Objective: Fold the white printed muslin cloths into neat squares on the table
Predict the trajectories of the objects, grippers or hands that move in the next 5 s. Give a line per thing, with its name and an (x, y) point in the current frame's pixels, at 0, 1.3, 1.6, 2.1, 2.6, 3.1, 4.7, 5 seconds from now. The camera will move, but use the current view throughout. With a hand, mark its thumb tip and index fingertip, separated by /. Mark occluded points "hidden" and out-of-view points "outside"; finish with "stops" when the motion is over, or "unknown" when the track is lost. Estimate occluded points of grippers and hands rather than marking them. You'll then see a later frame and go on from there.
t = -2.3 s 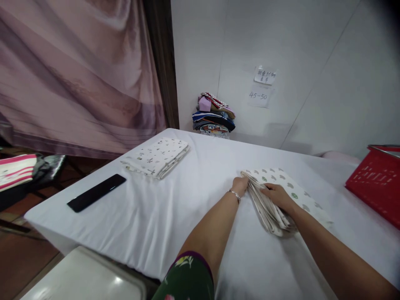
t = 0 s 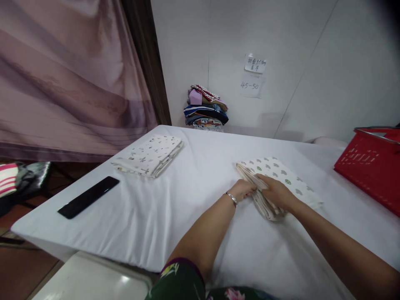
left hand: (259, 190)/(255, 189) (260, 192)/(257, 194) (260, 193)/(258, 195) (258, 193)/(259, 196) (259, 194)/(258, 196) (258, 187)/(256, 195) (248, 167)/(239, 155) (252, 166)/(244, 156)
right hand: (266, 190)/(256, 175) (266, 194)/(255, 178) (264, 196)/(255, 179) (267, 196)/(258, 189) (262, 200)/(258, 186) (256, 209)/(257, 189) (291, 191)/(288, 183) (296, 192)/(298, 181)

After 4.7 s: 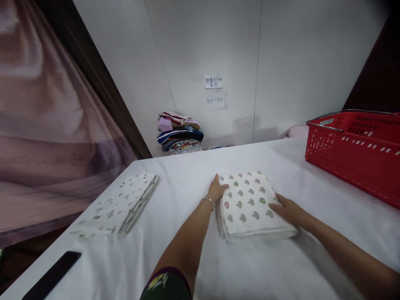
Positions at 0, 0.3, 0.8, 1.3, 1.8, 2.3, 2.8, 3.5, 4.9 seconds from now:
left hand: (227, 186)/(217, 175) (229, 187)/(221, 176) (236, 200)/(229, 186) (217, 213)/(216, 209) (222, 230)/(219, 236) (220, 230)/(220, 220) (238, 227)/(232, 208) (243, 214)/(232, 196) (240, 213)/(230, 196)
right hand: (272, 203)/(269, 193) (275, 206)/(275, 190) (258, 202)/(258, 188) (278, 233)/(270, 217) (267, 243)/(259, 228) (268, 248)/(259, 230) (264, 232)/(257, 216) (247, 199)/(249, 188) (258, 173)/(261, 175)

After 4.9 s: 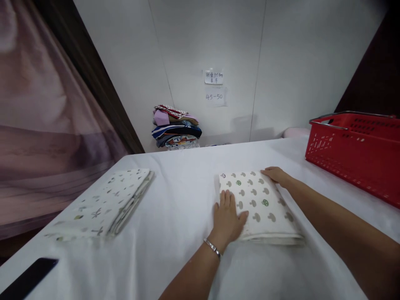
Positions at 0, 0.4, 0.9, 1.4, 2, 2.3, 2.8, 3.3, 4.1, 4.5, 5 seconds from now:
white mushroom-print cloth: (255, 204) (255, 204) (255, 204) (264, 208) (259, 206) (257, 205) (252, 202) (259, 206) (255, 205) stops
left hand: (245, 211)/(233, 194) (245, 211)/(233, 194) (233, 198)/(221, 189) (237, 202)/(235, 205) (238, 204)/(237, 204) (240, 204)/(241, 205) (245, 206)/(243, 207) (249, 212)/(244, 210) (248, 216)/(241, 210) (247, 214)/(240, 210) (237, 202)/(236, 203)
right hand: (261, 170)/(263, 172) (266, 173)/(269, 171) (277, 201)/(282, 190) (284, 195)/(290, 187) (272, 184)/(277, 174) (269, 183)/(274, 175) (270, 201)/(266, 191) (276, 249)/(266, 226) (278, 221)/(270, 206) (272, 185)/(277, 179) (264, 183)/(266, 181)

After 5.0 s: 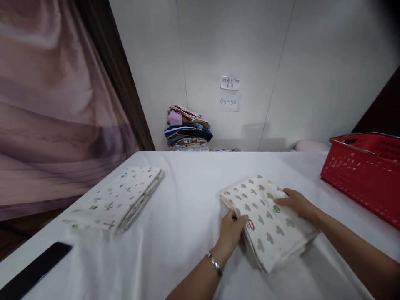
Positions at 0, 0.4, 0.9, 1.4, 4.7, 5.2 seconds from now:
white mushroom-print cloth: (267, 219) (244, 212) (243, 212) (253, 215) hidden hidden
left hand: (247, 216)/(245, 216) (242, 211)/(238, 209) (243, 206)/(240, 212) (258, 214)/(256, 214) (230, 226)/(233, 222) (135, 212)/(131, 206)
right hand: (275, 198)/(277, 196) (253, 202)/(249, 200) (244, 223)/(240, 198) (257, 228)/(252, 202) unknown

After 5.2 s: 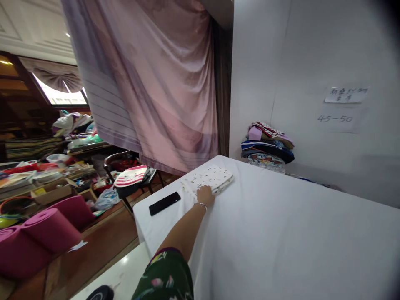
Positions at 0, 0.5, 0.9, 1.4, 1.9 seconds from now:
white cloth with small mixed prints: (209, 180) (277, 214) (360, 297) (320, 279) (289, 264)
left hand: (212, 194)/(210, 189) (269, 232)/(270, 223) outside unknown

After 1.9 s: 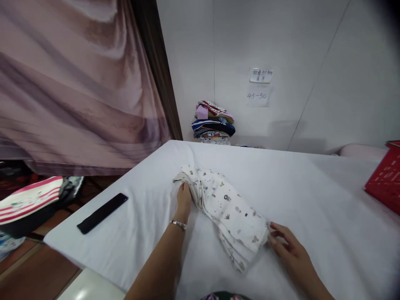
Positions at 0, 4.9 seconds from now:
white cloth with small mixed prints: (226, 212) (278, 157)
left hand: (186, 183)/(191, 183) (232, 106)/(228, 105)
right hand: (271, 240)/(270, 224) (379, 94)/(382, 96)

